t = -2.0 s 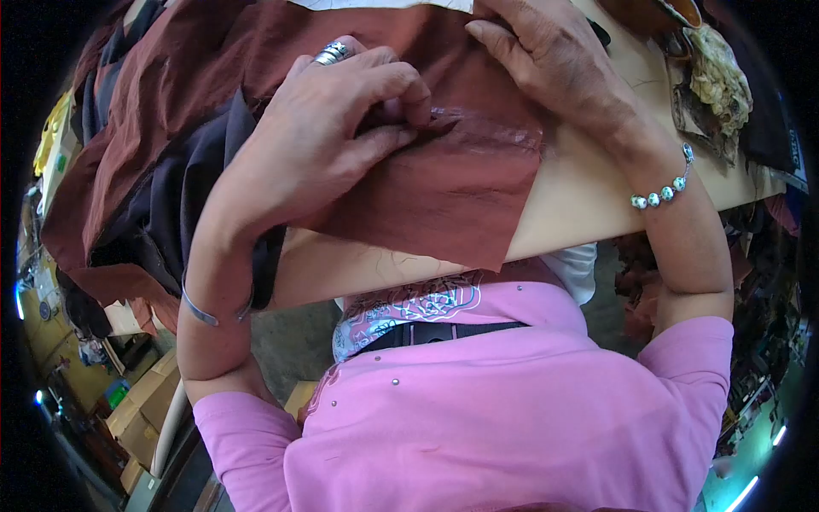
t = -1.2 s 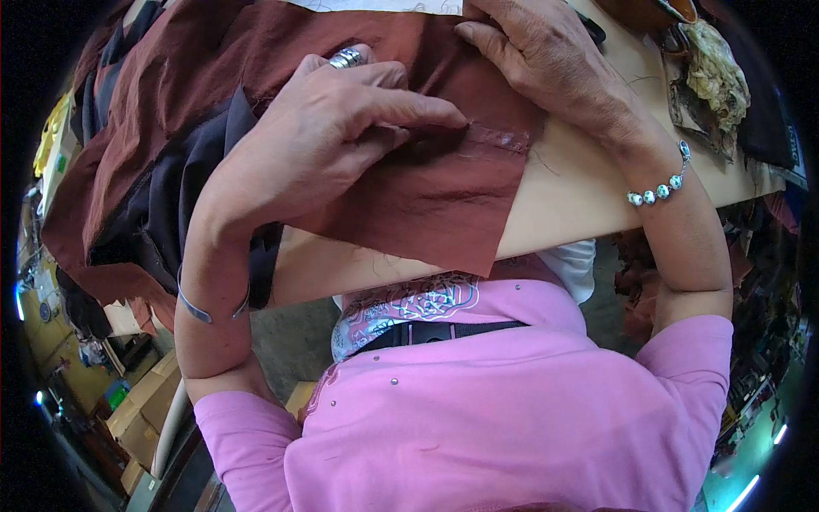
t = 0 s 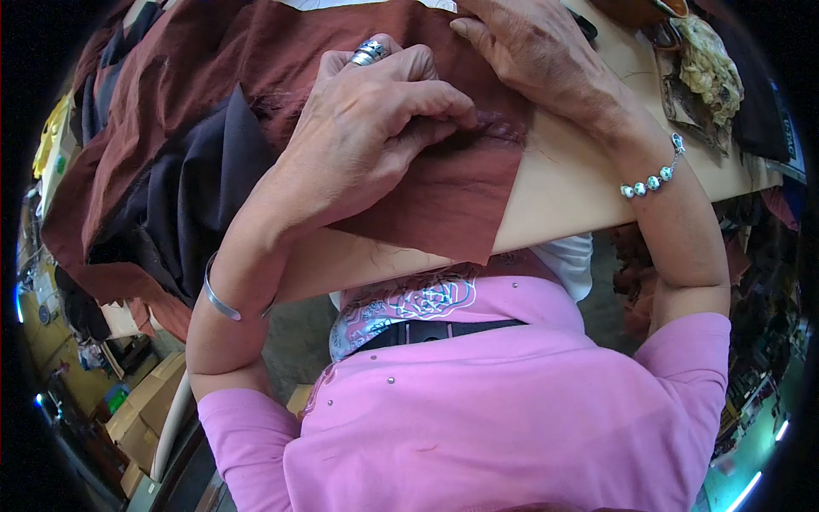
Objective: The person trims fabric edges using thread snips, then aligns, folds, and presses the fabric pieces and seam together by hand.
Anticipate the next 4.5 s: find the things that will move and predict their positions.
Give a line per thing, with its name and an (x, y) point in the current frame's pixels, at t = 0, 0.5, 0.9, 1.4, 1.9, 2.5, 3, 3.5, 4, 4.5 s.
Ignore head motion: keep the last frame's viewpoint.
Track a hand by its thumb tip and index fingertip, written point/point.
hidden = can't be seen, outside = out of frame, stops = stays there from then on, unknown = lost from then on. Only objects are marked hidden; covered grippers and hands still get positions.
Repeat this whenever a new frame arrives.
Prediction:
rust-brown garment with dark lining: (275, 113) (277, 113) (280, 113) (278, 113) (278, 115) (279, 113) (282, 114) (287, 113) (289, 116) (292, 117)
black thread snips: (582, 24) (582, 24) (582, 24) (582, 24) (582, 24) (582, 24) (582, 24) (582, 24) (582, 24) (599, 13)
left hand: (440, 125)/(455, 114) (452, 134)/(457, 106) (453, 129)/(461, 116) (427, 143)/(468, 133) (449, 130)/(471, 113) (433, 143)/(449, 129) (455, 135)/(472, 114) (427, 169)/(461, 145) (450, 250)/(471, 189) (444, 243)/(468, 189)
right hand: (467, 22)/outside (462, 21)/outside (466, 22)/outside (464, 19)/outside (468, 17)/outside (462, 9)/outside (463, 9)/outside (470, 16)/outside (556, 21)/outside (617, 32)/(601, 5)

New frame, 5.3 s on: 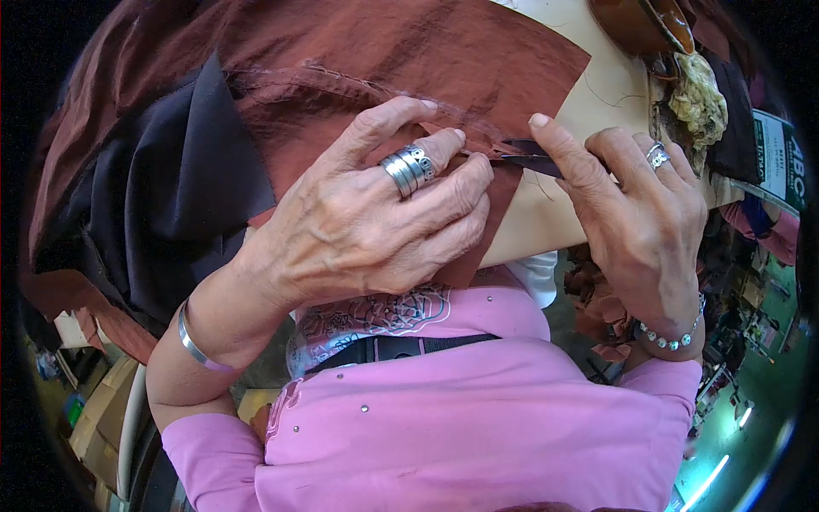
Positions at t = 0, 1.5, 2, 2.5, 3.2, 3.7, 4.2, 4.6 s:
rust-brown garment with dark lining: (271, 100) (274, 102) (267, 101) (281, 102) (243, 79) (240, 77) (243, 80) (229, 72)
black thread snips: (535, 156) (515, 143) (576, 79) hidden hidden (627, 110) stops
left hand: (419, 261)/(462, 196) (435, 246)/(466, 188) (443, 148)/(466, 117) (437, 159)/(497, 154) (389, 125)/(423, 92) (364, 128)/(407, 106) (376, 136)/(404, 114) (347, 114)/(371, 90)
right hand: (581, 184)/(545, 121) (551, 171)/(528, 116) (556, 88)/(585, 1) (513, 96)/(493, 4) (529, 69)/(502, 13) (456, 47)/outside (485, 53)/outside (501, 56)/outside

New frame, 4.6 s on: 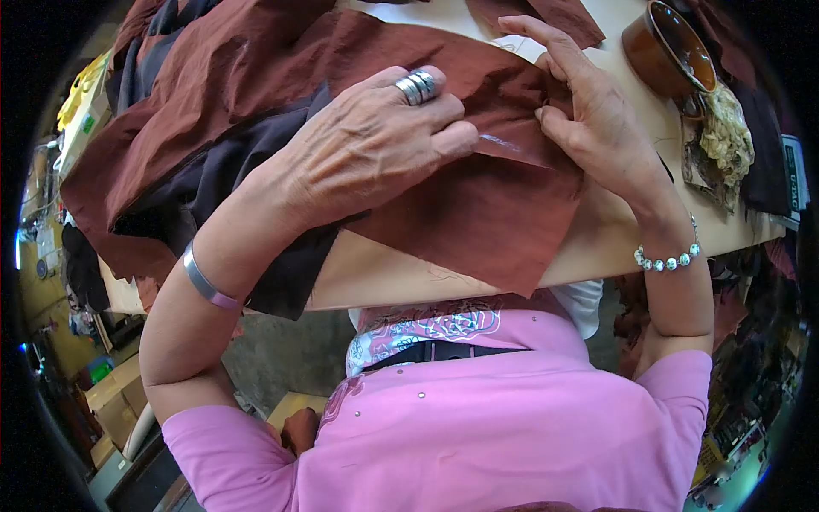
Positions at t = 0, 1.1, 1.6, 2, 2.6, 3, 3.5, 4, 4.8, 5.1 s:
rust-brown garment with dark lining: (339, 109) (363, 133) (373, 137) (367, 140) (347, 138) stops
black thread snips: (665, 169) hidden hidden hidden (645, 127) (389, 87) (332, 126) (322, 125) (316, 122) (431, 54)
left hand: (432, 154)/(450, 138) (384, 132)/(413, 110) (363, 132)/(387, 112) (348, 138)/(360, 114) (330, 149)/(319, 113) (324, 148)/(305, 119) stops
right hand: (549, 111)/(501, 21) (570, 113)/(522, 43) (573, 108)/(524, 36) (569, 102)/(518, 28) (641, 139)/(640, 105) (439, 100)/(395, 56) (392, 129)/(340, 104) (393, 124)/(337, 103) (377, 124)/(324, 99) (472, 79)/(426, 26)

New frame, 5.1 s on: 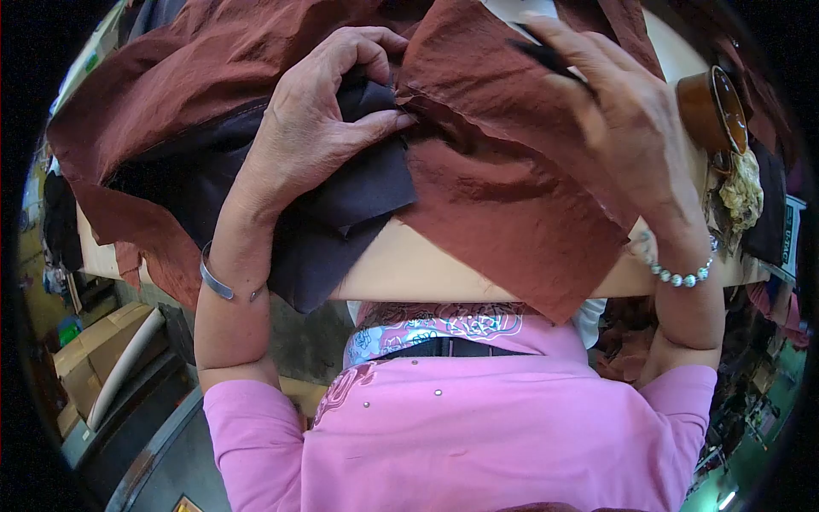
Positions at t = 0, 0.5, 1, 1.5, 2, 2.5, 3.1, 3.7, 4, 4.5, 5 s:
rust-brown garment with dark lining: (416, 115) (409, 113) (410, 112) (441, 117) (441, 117) (442, 119) (442, 115) (441, 119) (448, 125) (450, 126) (443, 126)
black thread snips: (548, 56) (636, 98) (694, 153) stops
left hand: (396, 117)/(376, 77) (376, 110)/(381, 75) (525, 194)/(580, 170) (538, 223)/(592, 203) (535, 269)/(593, 227) (542, 269)/(602, 247) (518, 242)/(579, 197) (534, 251)/(601, 225) (505, 242)/(569, 226) (499, 235)/(565, 191) (510, 256)/(573, 228)
right hand: (567, 91)/(540, 26) (608, 133)/(608, 81) (595, 107)/(601, 52) (609, 123)/(603, 69) (613, 122)/(607, 69) (605, 121)/(598, 69) (606, 115)/(592, 50) (604, 117)/(587, 60) (601, 127)/(580, 63) (594, 116)/(575, 42) (589, 115)/(569, 52)

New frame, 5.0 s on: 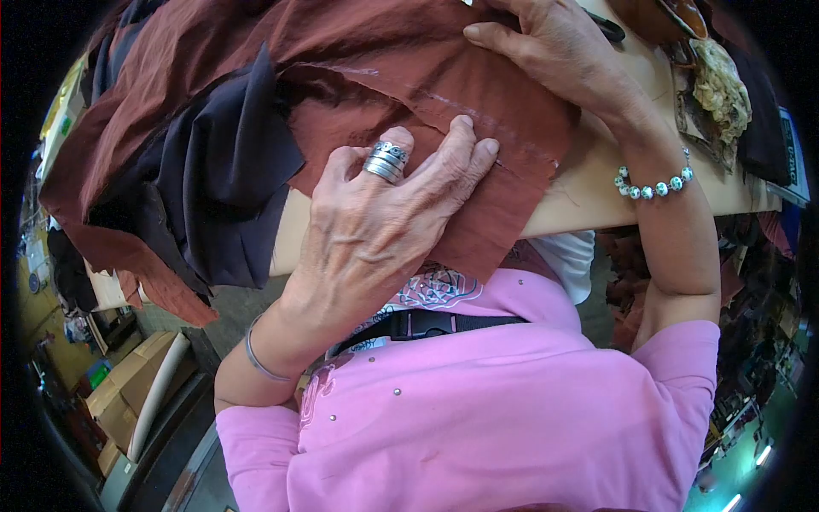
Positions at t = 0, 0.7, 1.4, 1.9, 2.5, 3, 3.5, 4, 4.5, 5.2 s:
rust-brown garment with dark lining: (302, 92) (301, 89) (305, 89) (298, 87) (302, 83) (300, 84) (301, 80) (300, 74) (306, 80) (290, 82)
left hand: (420, 200)/(489, 153) (383, 165)/(412, 102) (394, 179)/(440, 111) (370, 166)/(407, 112) (351, 153)/(378, 96) (356, 171)/(430, 117) (317, 149)/(348, 107) (316, 132)/(345, 75) (327, 147)/(372, 96) (276, 133)/(293, 92)
right hand: (473, 29)/outside (448, 13)/outside (444, 15)/outside (446, 13)/outside (405, 5)/outside (408, 8)/outside outside outside (392, 22)/outside (441, 97)/(375, 12)

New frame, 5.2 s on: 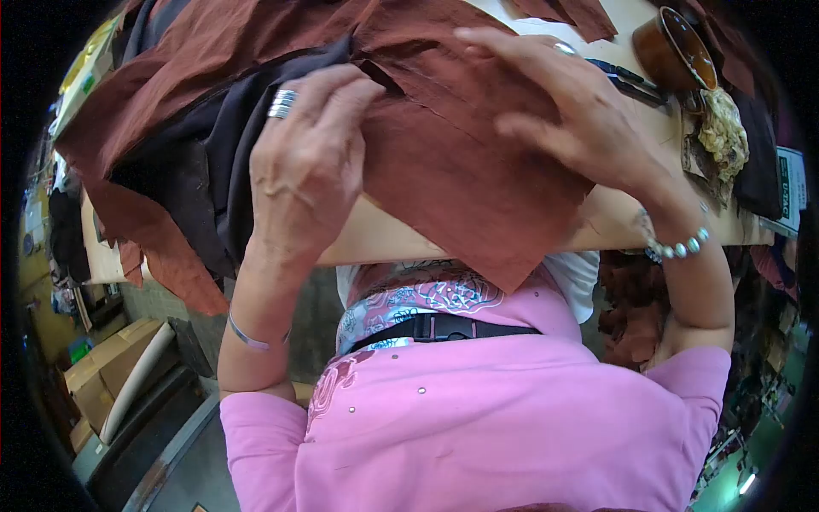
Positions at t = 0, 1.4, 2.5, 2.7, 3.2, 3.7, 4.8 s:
rust-brown garment with dark lining: (371, 77) (333, 98) (340, 94) (336, 92) (345, 96) (346, 98) (333, 104)
left hand: (345, 122)/(374, 87) (328, 164)/(290, 103) (295, 148)/(319, 95) (292, 113)/(313, 79) (293, 130)/(331, 95) (296, 127)/(327, 91) (282, 117)/(312, 88)
right hand: (501, 120)/(463, 35) (420, 160)/(351, 111) (405, 57)/(361, 26) (410, 58)/(357, 11) (413, 65)/(361, 14) (420, 85)/(354, 51) (416, 102)/(348, 59)

